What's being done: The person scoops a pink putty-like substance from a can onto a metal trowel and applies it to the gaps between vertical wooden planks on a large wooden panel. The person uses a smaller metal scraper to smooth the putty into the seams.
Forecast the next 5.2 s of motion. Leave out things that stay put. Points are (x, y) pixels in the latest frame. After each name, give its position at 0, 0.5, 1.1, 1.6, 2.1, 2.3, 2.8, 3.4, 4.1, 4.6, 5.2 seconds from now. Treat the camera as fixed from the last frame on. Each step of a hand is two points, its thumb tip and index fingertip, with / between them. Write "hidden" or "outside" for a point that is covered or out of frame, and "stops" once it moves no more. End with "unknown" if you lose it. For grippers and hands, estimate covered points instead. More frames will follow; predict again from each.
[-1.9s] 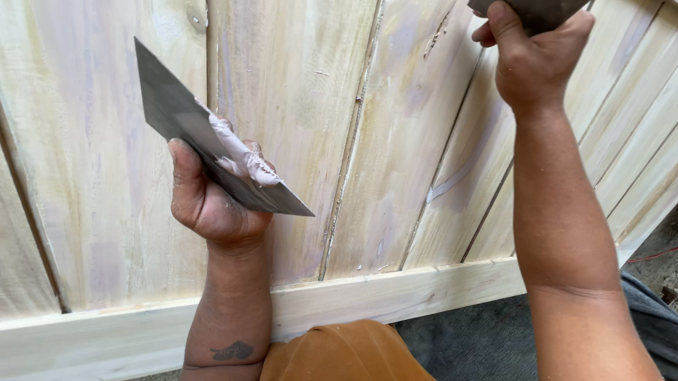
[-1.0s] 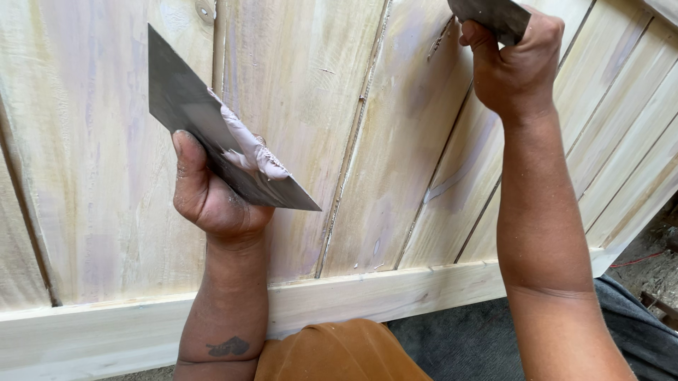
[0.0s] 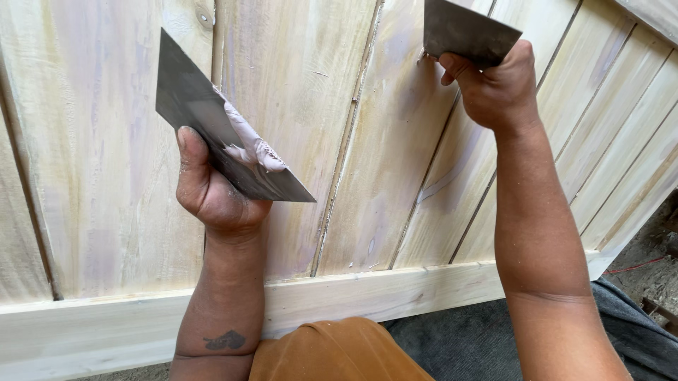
large metal trowel plate with pink putty: (219, 133) (209, 138) (216, 139) (216, 138) (217, 134) (215, 136) (208, 158) (163, 136) (214, 161) (338, 144) (320, 132)
small metal scraper: (468, 33) (502, 15) (482, 25) (483, 28) (507, 17) (468, 41) (607, 89) (533, 116) (620, 53) (462, 190) (451, 165)
left hand: (179, 131)/(207, 116) (174, 141)/(204, 114) (177, 139)/(201, 120) (178, 140)/(209, 114) (178, 138)/(211, 114) (178, 141)/(207, 117) (168, 151)/(185, 121) (168, 147)/(173, 118) (167, 144)/(177, 109) (302, 144)/(318, 115) (288, 140)/(306, 118)
right hand: (439, 55)/(440, 51) (462, 33)/(459, 32) (455, 43)/(454, 48) (448, 47)/(448, 56) (464, 40)/(466, 43) (450, 57)/(454, 62) (589, 119)/(631, 73) (551, 116)/(543, 96) (514, 36)/(500, 30) (450, 195)/(452, 187) (434, 163)/(427, 171)

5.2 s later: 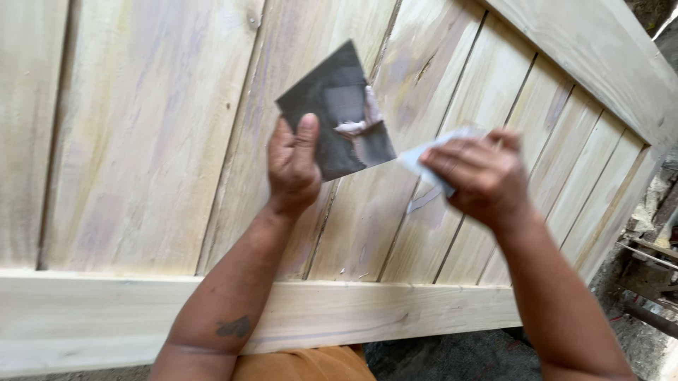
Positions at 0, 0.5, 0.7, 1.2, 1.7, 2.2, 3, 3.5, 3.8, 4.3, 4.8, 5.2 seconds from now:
large metal trowel plate with pink putty: (339, 116) (332, 119) (327, 136) (331, 132) (327, 129) (316, 112) outside outside outside outside (626, 373) (548, 264)
small metal scraper: (443, 161) (456, 74) (466, 81) (456, 91) (454, 84) (432, 58) outside outside outside outside outside (627, 199)
left hand: (312, 119)/(328, 105) (298, 119)/(314, 102) (293, 133)/(310, 114) (293, 127)/(313, 107) (287, 126)/(309, 106) (270, 111)/(298, 87) outside/(370, 363) outside outside outside (626, 380)/(624, 362) (547, 269)/(546, 252)
right hand: (429, 159)/(422, 166) (441, 93)/(435, 91) (448, 94)/(442, 98) (445, 106)/(434, 108) (444, 102)/(434, 101) (447, 74)/(434, 67) outside/(466, 352) outside outside outside outside (638, 199)/(636, 199)

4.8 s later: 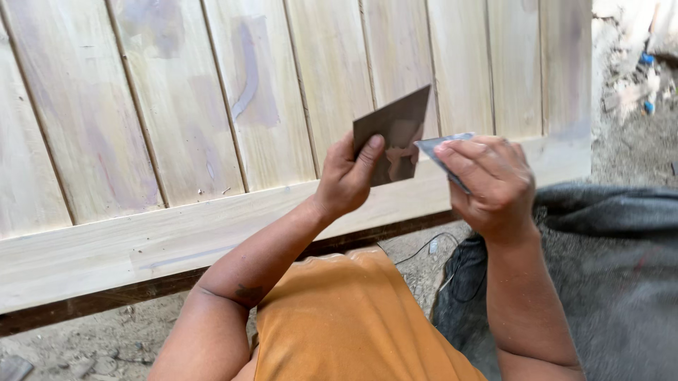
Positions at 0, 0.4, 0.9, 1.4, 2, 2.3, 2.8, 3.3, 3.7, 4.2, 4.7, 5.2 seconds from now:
large metal trowel plate with pink putty: (391, 138) (314, 86) (310, 81) (305, 85) (358, 76) (333, 38) outside (270, 36) (295, 48) (303, 112) (342, 231) outside
small metal scraper: (445, 157) outside outside outside outside (413, 40) outside outside outside (371, 128) (286, 201) (171, 298)
left hand: (381, 142)/(393, 130) (308, 90)/(313, 77) (293, 85)/(303, 77) (289, 89)/(299, 81) (335, 65)/(345, 58) (319, 37)/(324, 30) outside (258, 43)/(258, 35) (277, 55)/(282, 47) (285, 122)/(281, 104) (301, 233)/(306, 210) outside
right hand: (452, 155)/(445, 146) outside outside outside (377, 34)/(360, 32) (408, 50)/(407, 39) outside outside outside (384, 117)/(376, 114) (340, 195)/(292, 158) (174, 348)/(161, 322)

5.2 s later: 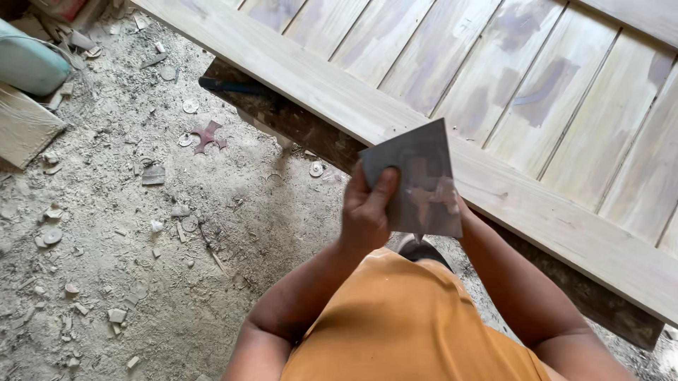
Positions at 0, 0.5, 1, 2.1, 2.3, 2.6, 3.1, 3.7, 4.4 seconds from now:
large metal trowel plate with pink putty: (414, 180) (319, 101) (300, 3) outside outside outside outside outside outside
small metal scraper: (487, 126) (380, 109) (338, 70) outside outside outside outside outside outside
left hand: (388, 171)/(393, 156) (297, 98)/(308, 92) outside/(285, 3) outside outside outside outside outside outside
right hand: (445, 163)/(422, 154) (383, 121)/(377, 105) (344, 72)/(336, 63) outside outside outside outside outside outside

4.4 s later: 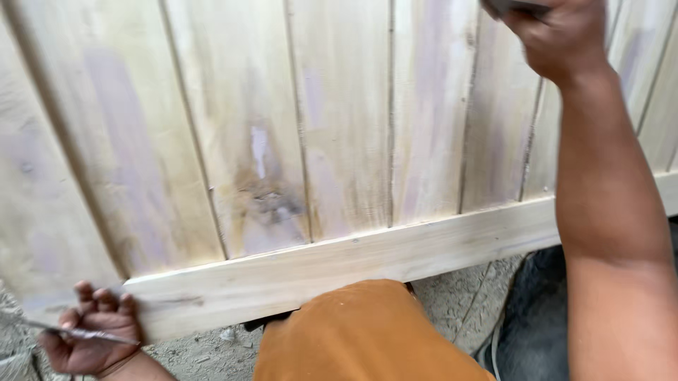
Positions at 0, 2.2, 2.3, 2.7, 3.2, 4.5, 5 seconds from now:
large metal trowel plate with pink putty: (83, 333) (108, 335) (100, 334) (209, 282) (352, 271) (357, 176) (332, 193)
small metal scraper: (519, 6) hidden hidden (373, 206) (436, 258) (473, 57) (457, 71)
left hand: (47, 338)/(74, 334) (65, 332)/(90, 333) (61, 333)/(86, 330) (178, 300)/(172, 272) (331, 286)/(328, 257) (347, 196)/(339, 175) (317, 205)/(317, 190)

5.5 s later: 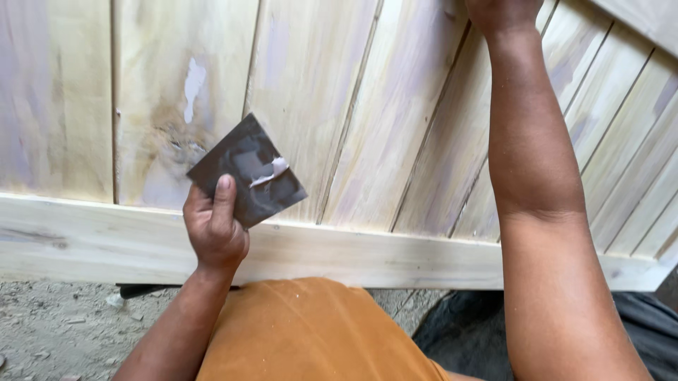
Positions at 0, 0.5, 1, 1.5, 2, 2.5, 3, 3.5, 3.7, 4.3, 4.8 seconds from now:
large metal trowel plate with pink putty: (248, 171) (269, 177) (307, 213) (316, 264) (195, 261) (183, 303) (361, 336) outside outside outside (650, 362)
small metal scraper: (421, 90) (417, 85) (371, 240) (374, 289) (402, 62) (349, 174) (395, 351) outside outside outside (627, 372)
left hand: (225, 176)/(230, 154) (249, 182)/(258, 168) (279, 230)/(275, 202) (296, 274)/(298, 243) (168, 278)/(157, 249) (156, 319)/(153, 289) (335, 343)/(339, 320) outside/(484, 370) outside outside (656, 358)/(654, 343)
right hand: (469, 7)/(453, 13) (436, 80)/(421, 84) (377, 246)/(368, 229) (370, 294)/(353, 296) (418, 62)/(397, 56) (364, 178)/(349, 172) (388, 351)/(392, 343) (515, 377)/(491, 345) outside/(493, 357) outside/(587, 375) (628, 373)/(632, 365)

